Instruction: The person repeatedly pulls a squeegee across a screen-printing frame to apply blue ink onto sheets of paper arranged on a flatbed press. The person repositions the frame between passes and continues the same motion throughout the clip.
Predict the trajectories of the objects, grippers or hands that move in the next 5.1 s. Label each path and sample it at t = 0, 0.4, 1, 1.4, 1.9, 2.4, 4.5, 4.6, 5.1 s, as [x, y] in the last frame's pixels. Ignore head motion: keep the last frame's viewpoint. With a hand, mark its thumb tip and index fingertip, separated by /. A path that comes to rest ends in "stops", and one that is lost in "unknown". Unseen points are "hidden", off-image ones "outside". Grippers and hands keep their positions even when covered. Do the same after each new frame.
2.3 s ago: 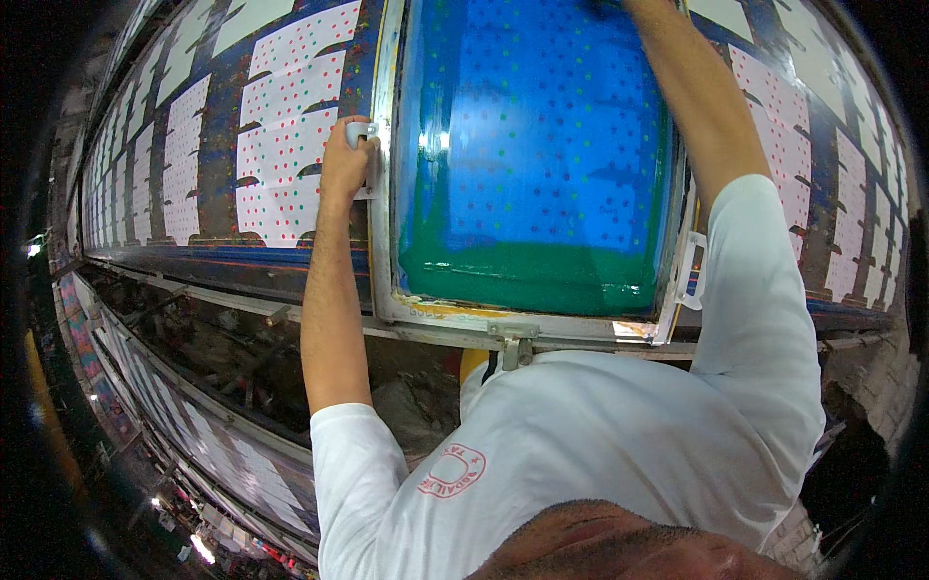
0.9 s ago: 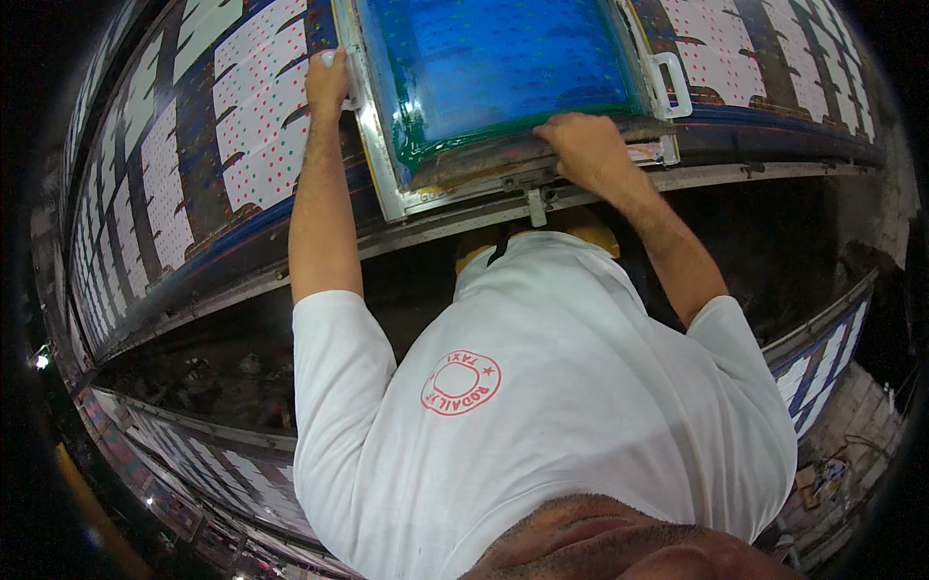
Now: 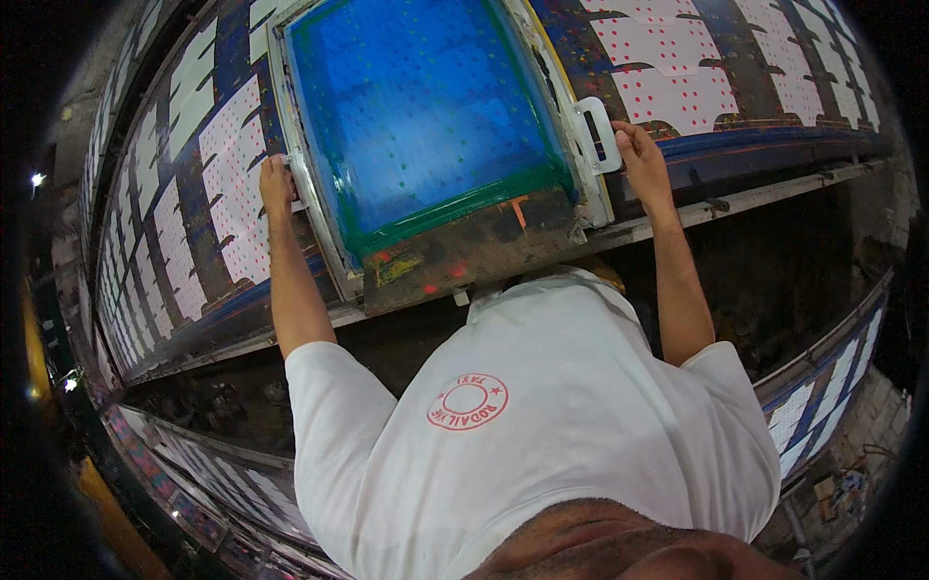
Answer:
metal printing frame with blue screen: [428, 123] [426, 117] [550, 69] [646, 83] [651, 76] [646, 76] [624, 57] stops
paint-stained wooden squeegee: [467, 252] [467, 252] [467, 252] [467, 252] [467, 252] [467, 252] outside outside [609, 25]
left hand: [276, 156]/[286, 156] [277, 159]/[287, 158] [331, 74]/[332, 70] [458, 38]/[455, 35] [462, 46]/[457, 44] [476, 55]/[460, 49] [508, 75]/[487, 64] [509, 76]/[488, 65] [501, 75]/[482, 64]
right hand: [618, 132]/[612, 126] [618, 129]/[604, 123] [723, 87]/[710, 82] [772, 96]/[764, 92] [769, 106]/[758, 97] [769, 107]/[758, 98] outside outside outside

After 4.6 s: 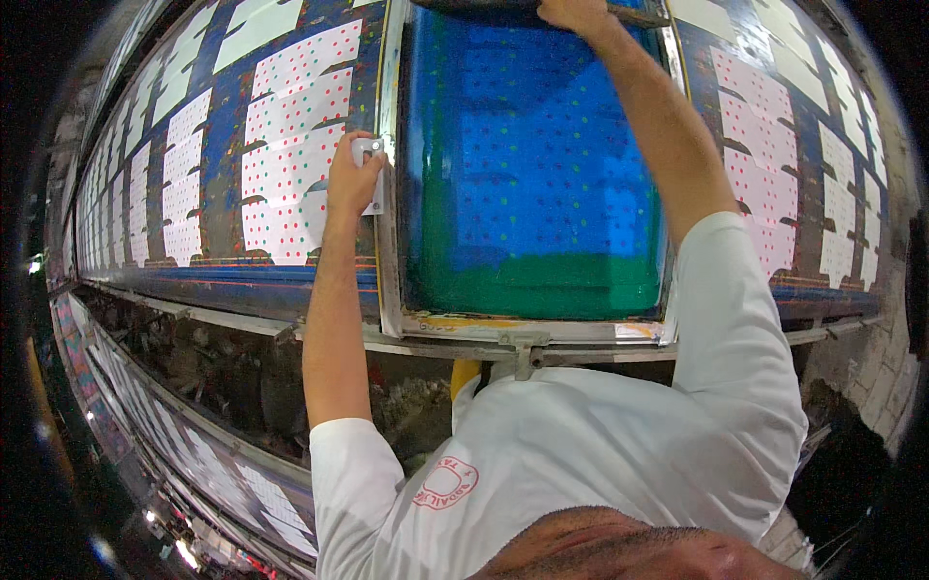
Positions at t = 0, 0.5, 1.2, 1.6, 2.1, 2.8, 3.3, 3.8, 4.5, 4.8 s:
metal printing frame with blue screen: [534, 148] [533, 151] [539, 165] [538, 154] [526, 146] [547, 157] [648, 169] [748, 225] stops
paint-stained wooden squeegee: [534, 10] [544, 106] [547, 263] [545, 268] [530, 311] [728, 309] stops
left hand: [381, 155]/[368, 138] [378, 150]/[366, 135] [392, 131]/[377, 114] [390, 126]/[369, 108] [370, 118]/[353, 117] [349, 122]/[351, 135] [419, 57]/[420, 63] [651, 99]/[635, 98] [651, 113]/[623, 108] [630, 124]/[610, 107]
right hand: [546, 6]/outside outside [571, 291]/[554, 260] [567, 305]/[553, 273] [552, 345]/[541, 311] [701, 252]/[692, 239] [774, 248]/[765, 230] [822, 257]/[815, 247] [814, 258]/[805, 247] [814, 263]/[808, 253]

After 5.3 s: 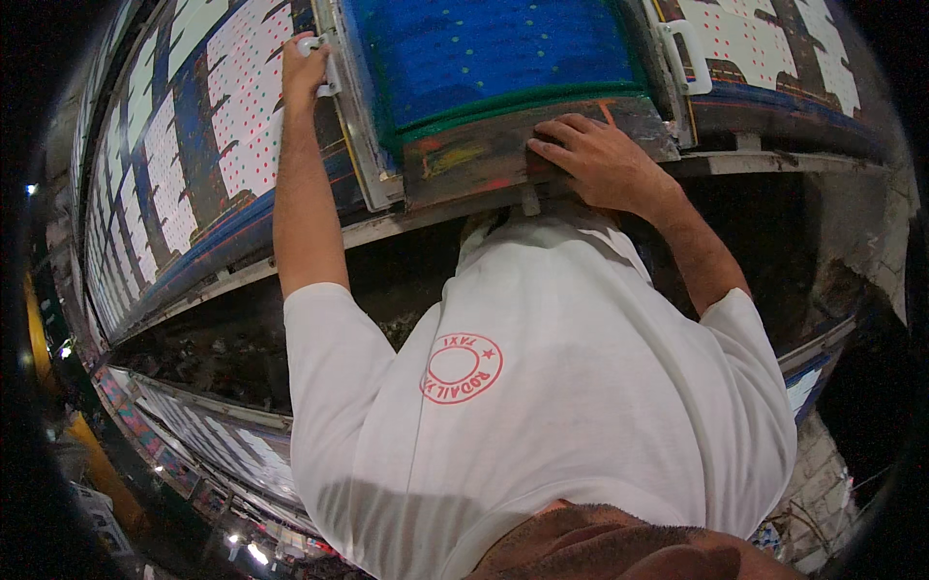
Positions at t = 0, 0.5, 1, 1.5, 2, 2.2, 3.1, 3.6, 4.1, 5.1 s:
metal printing frame with blue screen: [496, 36] [504, 24] [486, 21] [475, 19] [480, 17] [483, 15] [473, 23] [486, 19] [485, 11] [476, 10]
paint-stained wooden squeegee: [530, 151] [535, 131] [512, 46] outside outside outside outside outside [513, 121] outside
right hand: [575, 172]/[539, 139] [575, 138]/[540, 105] [537, 51]/[503, 25] outside outside outside outside outside [533, 122]/[515, 103] outside

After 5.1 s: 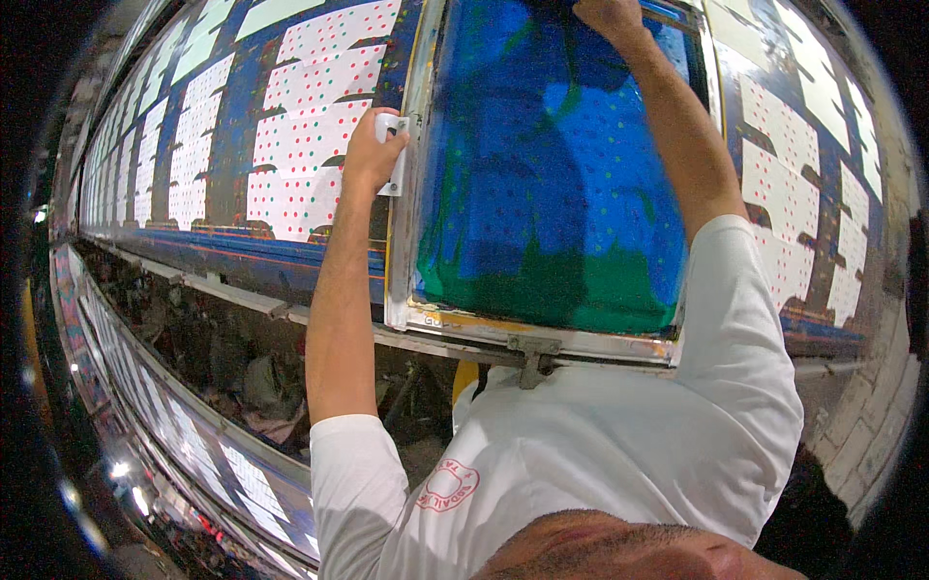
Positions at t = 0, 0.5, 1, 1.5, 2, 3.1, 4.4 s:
metal printing frame with blue screen: [559, 152] [558, 156] [555, 157] [570, 169] [568, 166] [578, 165] [773, 236]
paint-stained wooden squeegee: [581, 7] [569, 74] [552, 154] [569, 263] [556, 281] [716, 332] [716, 332]
left hand: [408, 137]/[395, 116] [406, 137]/[394, 120] [388, 108]/[401, 106] [399, 83]/[405, 93] [396, 84]/[400, 102] [368, 105]/[382, 105] [673, 117]/[659, 125]
right hand: [584, 2]/outside outside [572, 162]/[559, 149] [589, 304]/[573, 271] [573, 329]/[561, 296] [721, 275]/[721, 253] [824, 297]/[824, 283]

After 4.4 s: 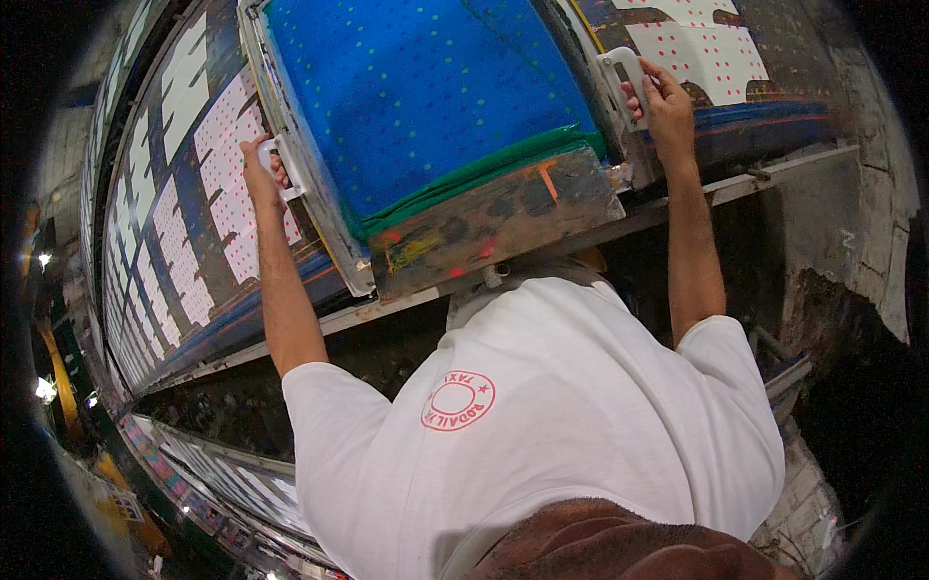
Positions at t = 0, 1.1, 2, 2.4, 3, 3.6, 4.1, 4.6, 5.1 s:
metal printing frame with blue screen: [421, 94] [448, 106] [454, 101] [460, 93] [440, 98] [432, 88] [433, 88] [441, 93] [452, 96]
paint-stained wooden squeegee: [491, 223] [491, 223] [491, 194] [500, 189] [471, 126] outside outside [448, 27] [481, 154]
left hand: [244, 142]/[271, 135] [259, 138]/[275, 137] [309, 132]/[290, 122] [315, 125]/[297, 116] [311, 134]/[295, 122] [308, 150]/[292, 138] [307, 154]/[292, 142] [307, 148]/[293, 136] [310, 132]/[296, 121]
right hand: [645, 77]/[637, 59] [647, 87]/[635, 71] [531, 215]/[485, 190] [523, 206]/[487, 181] [481, 130]/[457, 115] outside outside outside [500, 150]/[478, 139]

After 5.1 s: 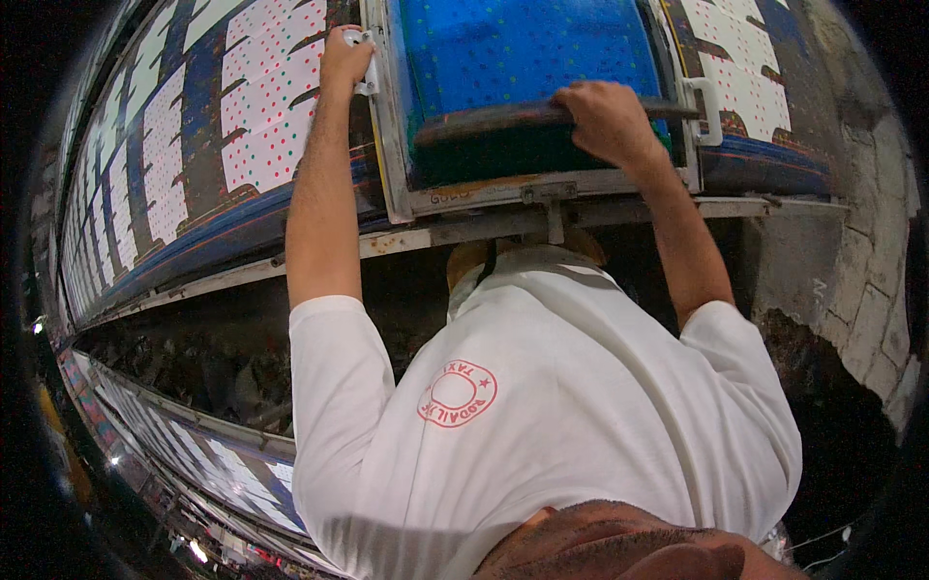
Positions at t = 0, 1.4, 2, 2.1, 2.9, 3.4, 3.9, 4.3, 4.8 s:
metal printing frame with blue screen: [525, 58] [532, 39] [545, 33] [554, 22] [735, 87] [736, 85] [685, 77] [697, 73] [708, 69]
paint-stained wooden squeegee: [552, 116] [557, 186] [557, 186] [557, 186] [557, 186] [557, 186] [557, 186] [717, 167] [739, 160]
left hand: [371, 45]/[356, 31] [353, 59]/[337, 46] [350, 54]/[335, 43] [346, 48]/[331, 39] outside outside [603, 23]/[579, 3] [604, 21]/[577, 0] [611, 20]/outside
right hand: [583, 114]/[565, 98] [704, 112]/[708, 90] [714, 96]/[703, 79] [721, 91]/[709, 73] [809, 122]/[804, 111] [807, 131]/[800, 120] [799, 150]/[805, 131] [770, 189]/[762, 165] [773, 173]/[767, 150]

